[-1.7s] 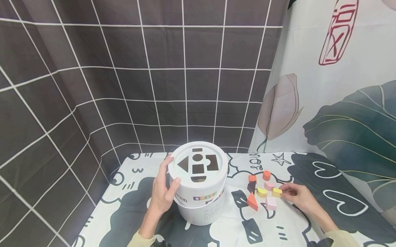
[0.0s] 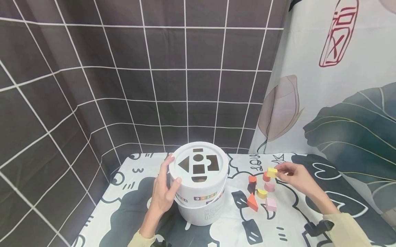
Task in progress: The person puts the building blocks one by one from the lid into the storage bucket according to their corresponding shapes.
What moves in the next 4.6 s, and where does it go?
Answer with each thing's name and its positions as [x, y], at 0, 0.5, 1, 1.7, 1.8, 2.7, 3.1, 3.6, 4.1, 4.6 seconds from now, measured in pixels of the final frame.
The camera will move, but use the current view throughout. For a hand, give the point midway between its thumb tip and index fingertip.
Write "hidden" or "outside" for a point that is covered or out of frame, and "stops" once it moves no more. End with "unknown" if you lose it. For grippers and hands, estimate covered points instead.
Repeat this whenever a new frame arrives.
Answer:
yellow rectangular block: [272, 172] [265, 164] [256, 156] [238, 147] [234, 146] [210, 143] [201, 144] [199, 146] hidden hidden
right hand: [280, 174] [273, 166] [264, 157] [246, 147] [242, 146] [216, 143] [209, 144] [205, 145] [206, 147] [226, 145]

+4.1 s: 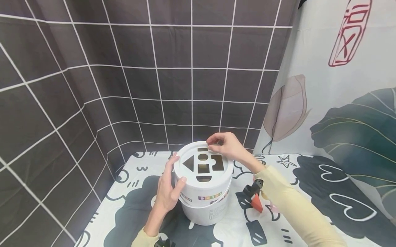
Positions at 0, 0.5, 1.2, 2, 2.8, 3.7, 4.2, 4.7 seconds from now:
right hand: [211, 146] [231, 145] [268, 159] [275, 170] [278, 176] stops

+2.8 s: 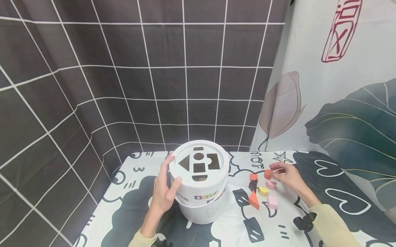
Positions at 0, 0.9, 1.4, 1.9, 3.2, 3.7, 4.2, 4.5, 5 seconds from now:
orange cylinder block: [268, 174] [268, 174] [268, 174] [268, 174] [265, 163] [260, 157] [250, 150] [244, 146] [230, 144]
right hand: [274, 172] [273, 174] [274, 174] [274, 174] [269, 164] [264, 156] [255, 149] [249, 146] [234, 144]

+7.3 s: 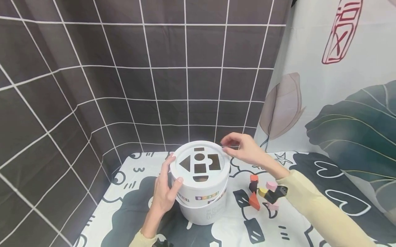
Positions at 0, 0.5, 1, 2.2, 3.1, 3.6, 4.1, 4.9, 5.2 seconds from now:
pink cube block: [273, 206] [273, 206] [273, 206] [273, 206] [276, 201] [274, 192] [270, 184] [258, 171] [253, 166]
right hand: [226, 148] [264, 163] [276, 184] [279, 206] [282, 203] [281, 194] [277, 184] [265, 171] [261, 168]

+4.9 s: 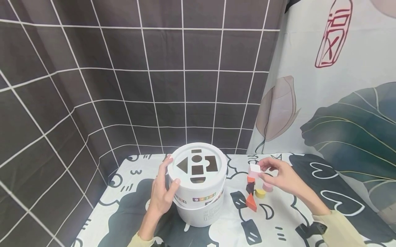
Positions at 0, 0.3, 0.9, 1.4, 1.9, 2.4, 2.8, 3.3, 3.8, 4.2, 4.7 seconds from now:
pink cube block: [254, 171] [249, 167] [237, 160] [226, 159] [213, 159] [205, 160] [199, 163] [197, 167] hidden hidden hidden
right hand: [261, 172] [257, 169] [244, 161] [233, 159] [221, 159] [212, 161] [207, 164] [205, 167] [229, 155] [260, 160] [277, 173]

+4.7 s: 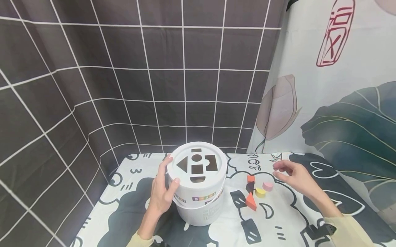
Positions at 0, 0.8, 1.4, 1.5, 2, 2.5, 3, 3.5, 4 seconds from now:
pink oval block: [268, 186] [268, 186] [268, 186] [268, 186] [266, 185] [267, 185] [267, 186] [268, 185] [266, 177]
right hand: [277, 172] [276, 183] [275, 184] [275, 184] [273, 185] [273, 186] [273, 187] [271, 186] [269, 179]

